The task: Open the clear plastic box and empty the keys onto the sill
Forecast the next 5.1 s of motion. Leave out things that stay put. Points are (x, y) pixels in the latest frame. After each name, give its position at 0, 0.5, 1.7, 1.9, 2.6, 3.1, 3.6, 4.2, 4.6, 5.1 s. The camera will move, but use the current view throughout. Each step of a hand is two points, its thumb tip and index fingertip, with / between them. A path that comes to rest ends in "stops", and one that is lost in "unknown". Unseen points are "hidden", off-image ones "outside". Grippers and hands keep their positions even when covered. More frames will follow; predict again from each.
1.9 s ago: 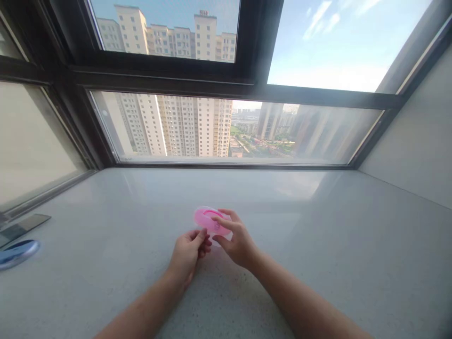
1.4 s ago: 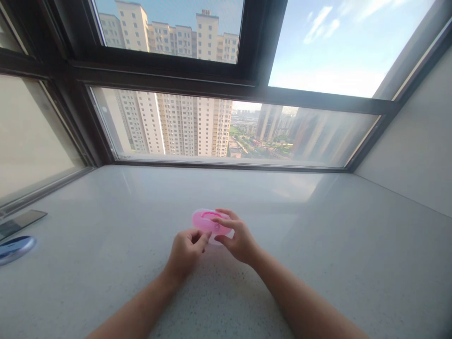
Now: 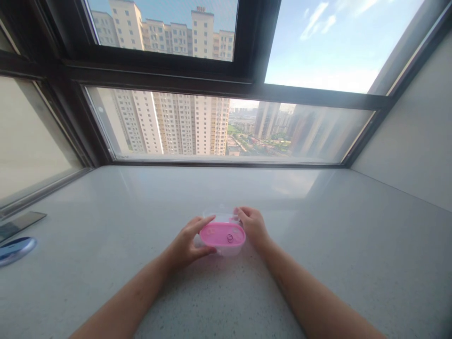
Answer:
clear plastic box with pink handle: (222, 237) (216, 230) (218, 241) (218, 241) (218, 242) (217, 239) (217, 239) (220, 239) (220, 222) (227, 214)
pink oval tray: (222, 234) (216, 226) (220, 230) (222, 226) (231, 212) (165, 193) (151, 214) (146, 218) (146, 218) (192, 226)
bunch of metal keys: hidden hidden (212, 243) (212, 243) (212, 243) (212, 243) (212, 243) (213, 244) (214, 228) hidden
left hand: (215, 250)/(216, 218) (212, 241)/(211, 216) (216, 249)/(215, 220) (215, 249)/(215, 219) (207, 238)/(206, 216) (156, 203)/(159, 208) (143, 217)/(140, 212) (201, 216)/(194, 204) (191, 214)/(180, 196) (193, 232)/(199, 225)
right hand: (238, 208)/(235, 214) (234, 215)/(238, 217) (232, 222)/(230, 213) (235, 223)/(231, 218) (245, 213)/(245, 209) (224, 233)/(231, 205) (228, 222)/(234, 206) (235, 254)/(235, 204) (225, 237)/(245, 197) (231, 221)/(253, 192)

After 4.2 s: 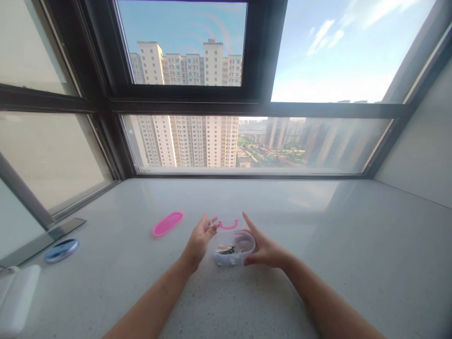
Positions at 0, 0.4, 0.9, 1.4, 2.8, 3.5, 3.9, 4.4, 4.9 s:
clear plastic box with pink handle: (234, 248) (233, 231) (240, 223) (240, 226) (229, 225) (238, 212) (228, 215) (231, 232) (228, 232)
pink oval tray: (168, 224) (168, 224) (207, 234) (227, 257) (224, 260) stops
bunch of metal keys: (227, 250) (228, 235) hidden hidden (218, 237) (203, 229) stops
left hand: (215, 225)/(209, 214) (206, 222)/(196, 206) (208, 241)/(213, 234) (227, 246)/(225, 232) (220, 242)/(225, 230) (214, 228)/(214, 217) (211, 227)/(214, 212) (224, 246)/(223, 217) (223, 246)/(213, 212)
right hand: (249, 264)/(248, 214) (238, 246)/(257, 208) (244, 232)/(265, 203) (237, 239)/(251, 207) (236, 241)/(238, 216) (260, 217)/(249, 211) (245, 229)/(238, 219) (231, 258)/(239, 216) (239, 241)/(241, 219)

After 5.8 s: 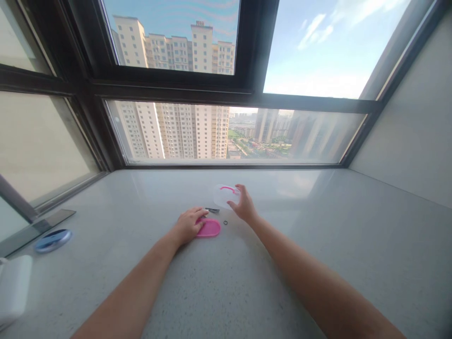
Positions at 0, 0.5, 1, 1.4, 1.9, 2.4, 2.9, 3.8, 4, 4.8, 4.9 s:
clear plastic box with pink handle: (227, 197) (215, 195) (215, 195) (215, 195) (215, 195) (215, 195) (215, 195) (209, 194) (212, 188) (196, 200) (195, 198)
pink oval tray: (208, 228) (203, 229) (203, 229) (203, 229) (203, 229) (201, 229) (202, 229) (184, 223) (191, 227) stops
left hand: (204, 222)/(209, 213) (195, 226)/(191, 221) (191, 228)/(194, 225) (188, 226)/(192, 224) (181, 212)/(182, 210) (184, 215)/(181, 206) (197, 215)/(192, 202) (202, 234)/(213, 234) (196, 217)/(202, 214) (188, 206)/(185, 191) (184, 204)/(182, 189)
right hand: (230, 202)/(235, 187) (231, 204)/(238, 193) (218, 215)/(214, 216) (221, 222)/(216, 219) (220, 213)/(213, 213) (211, 233)/(209, 222) (230, 199)/(240, 188) (212, 203)/(221, 187) (214, 194)/(217, 186) (201, 214)/(198, 189) (205, 209)/(199, 186)

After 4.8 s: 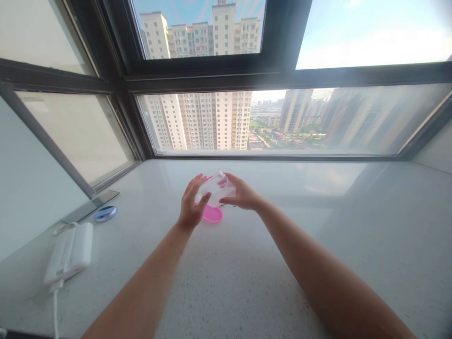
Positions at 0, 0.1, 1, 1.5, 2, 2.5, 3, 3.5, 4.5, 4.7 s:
clear plastic box with pink handle: (217, 188) (216, 186) (221, 182) (234, 183) stops
left hand: (209, 193)/(206, 178) (206, 191)/(203, 177) (213, 194)/(208, 176) (208, 198)/(205, 184) (197, 201)/(200, 197) (206, 203)/(207, 203) (203, 198)/(204, 198) (207, 195)/(207, 197) (208, 206)/(212, 207) (208, 205)/(212, 206)
right hand: (221, 202)/(219, 177) (225, 198)/(220, 175) (229, 189)/(232, 170) (236, 193)/(245, 174) (237, 195)/(248, 172) (241, 204)/(240, 201) (224, 218)/(221, 220) (229, 204)/(227, 204) (232, 201)/(230, 202) (246, 200)/(247, 199)

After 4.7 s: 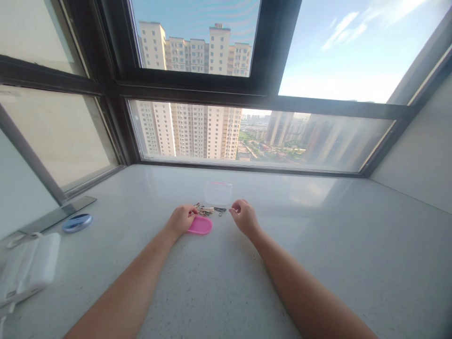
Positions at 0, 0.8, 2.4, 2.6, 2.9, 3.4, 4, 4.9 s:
pink oval tray: (199, 225) (199, 225) (199, 225) (199, 225) (199, 225) (192, 229) stops
left hand: (195, 214)/(198, 215) (226, 229)/(227, 218) (221, 221)/(216, 210) (204, 207)/(205, 203) (184, 213)/(180, 212) (175, 221)/(179, 221) (188, 208)/(187, 208) (187, 209)/(187, 205)
right hand: (232, 210)/(233, 209) (236, 219)/(234, 217) (237, 222)/(235, 220) (240, 218)/(237, 216) (241, 218)/(239, 217) (240, 219)/(239, 219) (240, 218)/(238, 208) (240, 220)/(237, 213)

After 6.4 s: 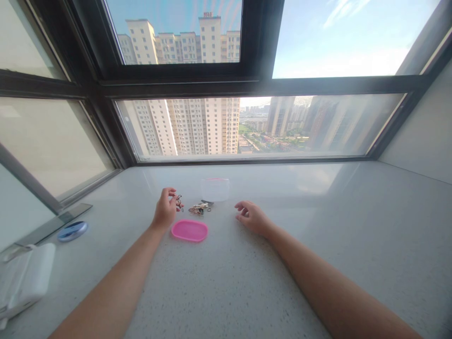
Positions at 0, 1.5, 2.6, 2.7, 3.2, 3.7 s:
left hand: (177, 196)/(177, 192) (183, 199)/(184, 196) (184, 203)/(185, 197) (185, 203)/(185, 197) (184, 196)/(183, 203) (181, 200)/(173, 210)

